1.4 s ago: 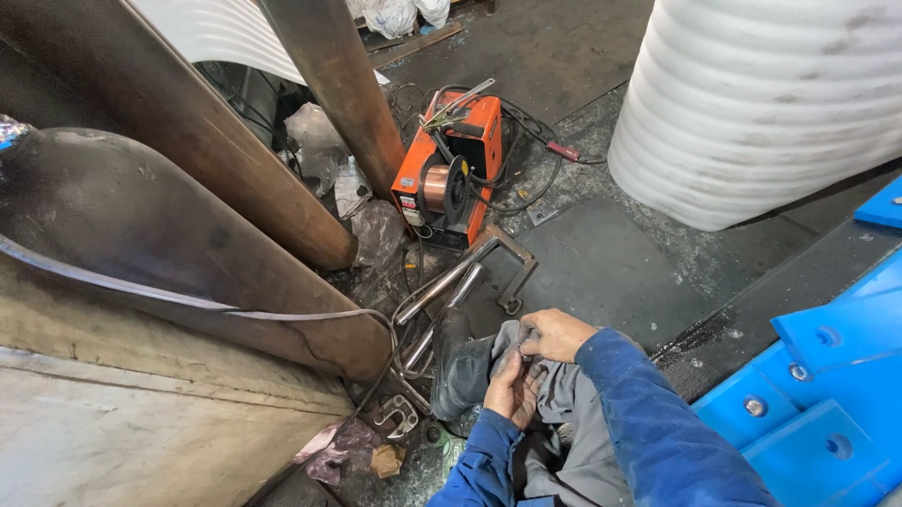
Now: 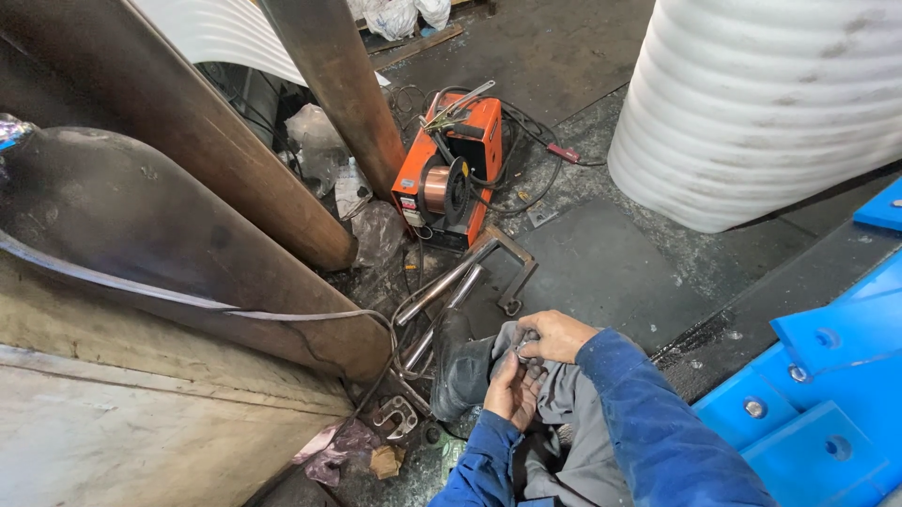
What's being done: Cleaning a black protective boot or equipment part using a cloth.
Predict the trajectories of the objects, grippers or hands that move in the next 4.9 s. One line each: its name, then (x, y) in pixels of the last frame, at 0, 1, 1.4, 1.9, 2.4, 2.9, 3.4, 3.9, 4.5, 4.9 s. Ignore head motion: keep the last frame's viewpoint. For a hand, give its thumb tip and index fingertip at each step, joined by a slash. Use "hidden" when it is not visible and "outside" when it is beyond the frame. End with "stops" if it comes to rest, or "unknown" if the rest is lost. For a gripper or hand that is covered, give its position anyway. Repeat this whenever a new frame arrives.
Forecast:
left hand: (509, 353)/(523, 349) (509, 353)/(523, 348) (506, 351)/(523, 349) (507, 353)/(522, 354) (505, 353)/(522, 354) (495, 357)/(513, 354) (495, 357)/(513, 353) (498, 363)/(510, 356) (495, 354)/(508, 351) (491, 358)/(503, 350)

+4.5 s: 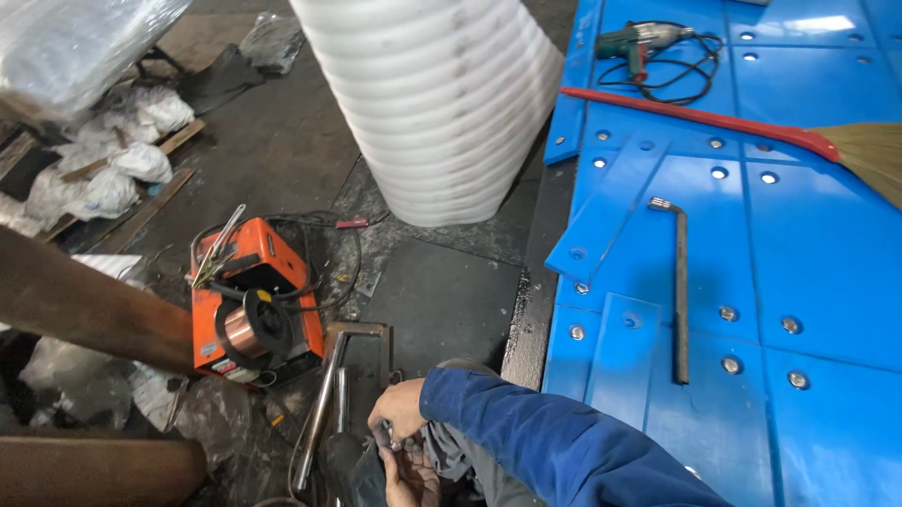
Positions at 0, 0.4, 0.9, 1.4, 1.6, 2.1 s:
small shiny metal part: (390, 437) (391, 438) (402, 443) (392, 443) (395, 443) (405, 424)

